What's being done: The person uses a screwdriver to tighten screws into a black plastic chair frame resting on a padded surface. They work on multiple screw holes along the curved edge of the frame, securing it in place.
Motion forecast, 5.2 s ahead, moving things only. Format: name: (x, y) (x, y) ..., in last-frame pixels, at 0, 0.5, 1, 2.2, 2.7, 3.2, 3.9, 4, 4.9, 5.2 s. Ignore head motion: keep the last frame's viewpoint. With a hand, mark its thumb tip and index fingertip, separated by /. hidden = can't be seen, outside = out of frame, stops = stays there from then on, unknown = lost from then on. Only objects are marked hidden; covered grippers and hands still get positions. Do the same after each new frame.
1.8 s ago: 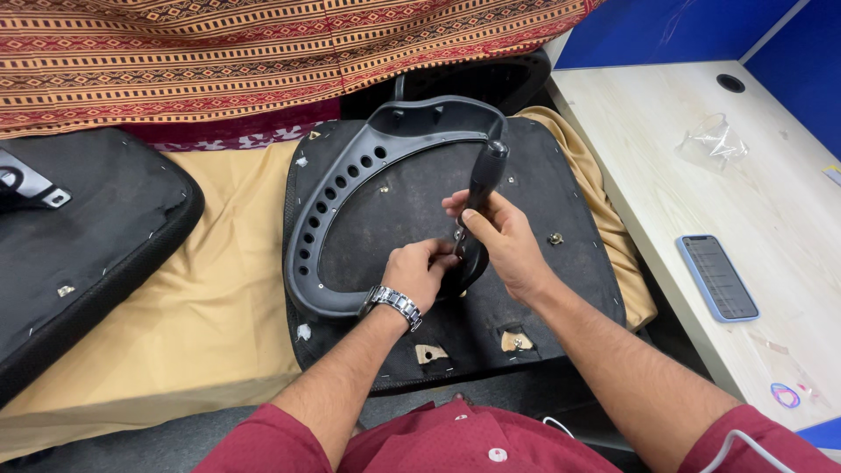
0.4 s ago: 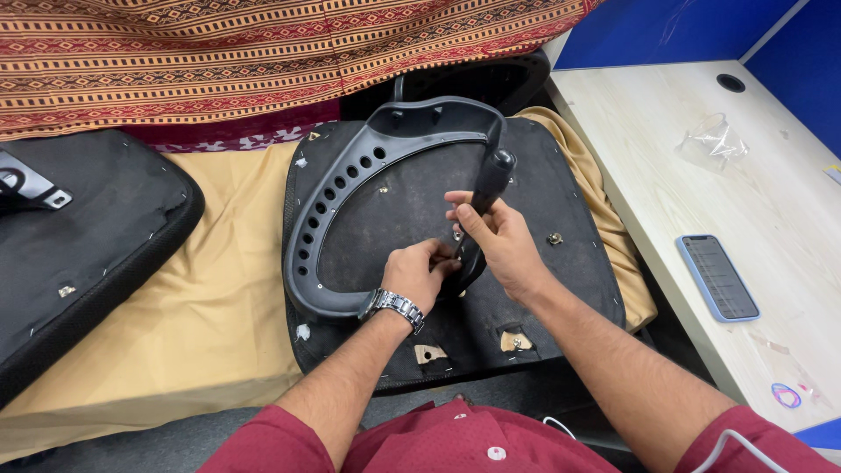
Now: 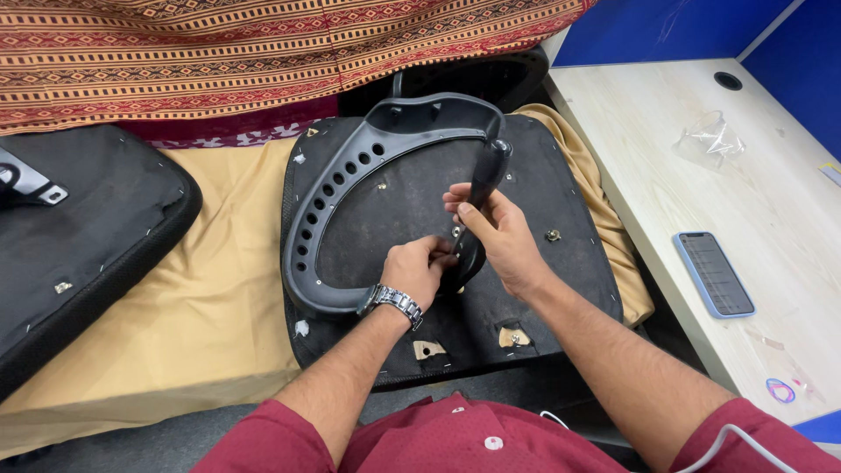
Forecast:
left hand: (449, 257)/(452, 247) (451, 259)/(451, 252) (451, 260)/(452, 250) (451, 256)/(453, 247) (454, 256)/(450, 250) (455, 260)/(449, 252) (454, 256)/(455, 243) (452, 257)/(454, 246) (438, 273)/(442, 267) (440, 277)/(443, 268)
right hand: (460, 207)/(453, 189) (459, 209)/(459, 189) (455, 212)/(452, 199) (463, 210)/(452, 197) (456, 214)/(451, 197) (453, 217)/(451, 199) (459, 212)/(464, 191) (460, 208)/(459, 191) (479, 195)/(469, 175) (479, 194)/(469, 174)

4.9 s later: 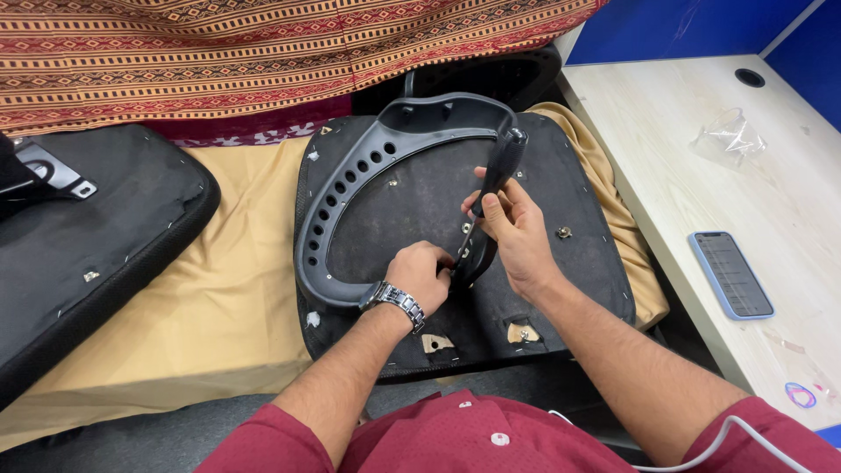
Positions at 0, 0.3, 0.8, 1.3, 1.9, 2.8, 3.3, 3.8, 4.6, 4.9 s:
black-handled screwdriver: (497, 176) (496, 175) (515, 193) (510, 207) (517, 207) (514, 222) (508, 226) (512, 225) (517, 213) (512, 212)
left hand: (445, 270)/(449, 264) (447, 274)/(450, 265) (443, 269)/(448, 268) (431, 260)/(441, 264) (436, 260)/(446, 262) (434, 262)/(446, 267) stops
right hand: (484, 193)/(475, 173) (484, 191)/(475, 172) (504, 206)/(497, 189) (495, 220)/(492, 201) (502, 218)/(498, 200) (497, 236)/(498, 217) (482, 243)/(497, 222) (488, 241)/(500, 221) (494, 230)/(508, 201) (488, 229)/(500, 201)

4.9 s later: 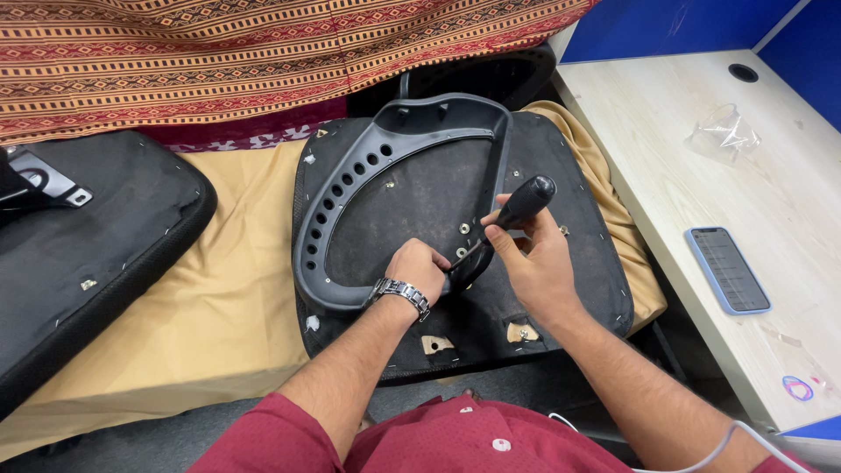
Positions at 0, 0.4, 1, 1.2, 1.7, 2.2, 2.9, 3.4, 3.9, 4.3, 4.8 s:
black-handled screwdriver: (513, 213) (508, 216) (512, 209) (511, 213) (524, 202) (529, 202) (515, 221) (520, 240) (510, 251) (513, 262) (506, 269)
left hand: (434, 269)/(446, 269) (434, 271)/(446, 271) (437, 273)/(448, 271) (435, 269)/(448, 269) (438, 272)/(452, 272) (450, 277)/(448, 270) (442, 274)/(448, 272) stops
right hand: (488, 230)/(500, 202) (481, 236)/(494, 202) (494, 231)/(503, 191) (486, 233)/(500, 198) (507, 216)/(519, 184) (514, 212)/(528, 179) (500, 237)/(514, 200) (502, 256)/(518, 224) (485, 261)/(498, 239) (490, 270)/(501, 245) (483, 276)/(496, 244)

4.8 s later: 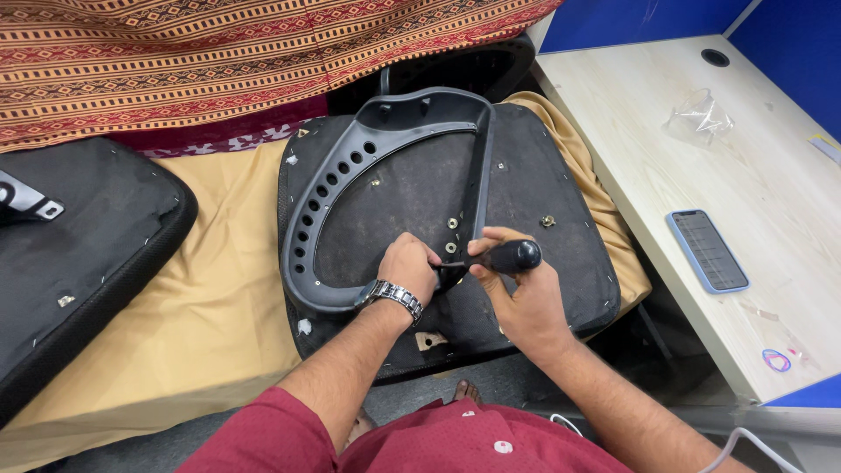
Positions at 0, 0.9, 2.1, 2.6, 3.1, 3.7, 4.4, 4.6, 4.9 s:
black-handled screwdriver: (495, 259) (502, 242) (500, 239) (500, 237) (507, 233) (517, 227) (515, 225) (508, 220) (499, 200)
left hand: (426, 269)/(436, 267) (426, 272)/(436, 268) (429, 273)/(436, 267) (427, 267)/(435, 265) (432, 262)/(437, 267) (439, 264)/(438, 263) (434, 252)/(433, 254) (414, 239)/(414, 236) (406, 221)/(407, 215)
right hand: (473, 267)/(484, 235) (476, 252)/(494, 222) (473, 252)/(490, 224) (474, 250)/(490, 220) (477, 249)/(494, 213) (488, 240)/(510, 203) (485, 238)/(507, 201) (480, 233)/(500, 198) (469, 215)/(489, 177)

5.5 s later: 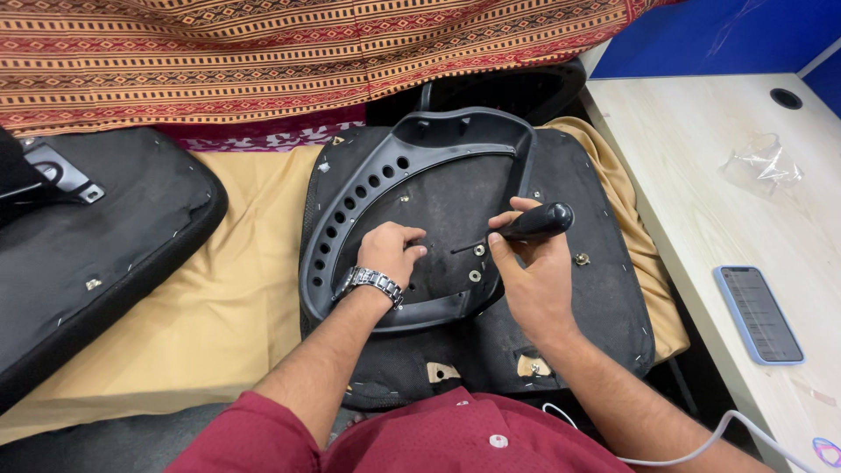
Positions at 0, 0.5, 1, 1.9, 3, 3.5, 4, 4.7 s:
black-handled screwdriver: (522, 227) (489, 224) (462, 224) (457, 231) (445, 224) (439, 228) (446, 224) (437, 221)
black plastic chair armrest frame: (377, 179) (365, 184) (359, 186) stops
left hand: (424, 249)/(423, 233) (385, 296)/(388, 295) (380, 296)/(388, 297) (394, 295)/(401, 292) (407, 292)/(400, 289) stops
right hand: (493, 239)/(513, 203) (464, 238)/(481, 196) (442, 242)/(455, 201) (439, 252)/(440, 202) (424, 254)/(421, 228) (417, 261)/(424, 234) (421, 260)/(420, 232) (421, 260)/(416, 228)

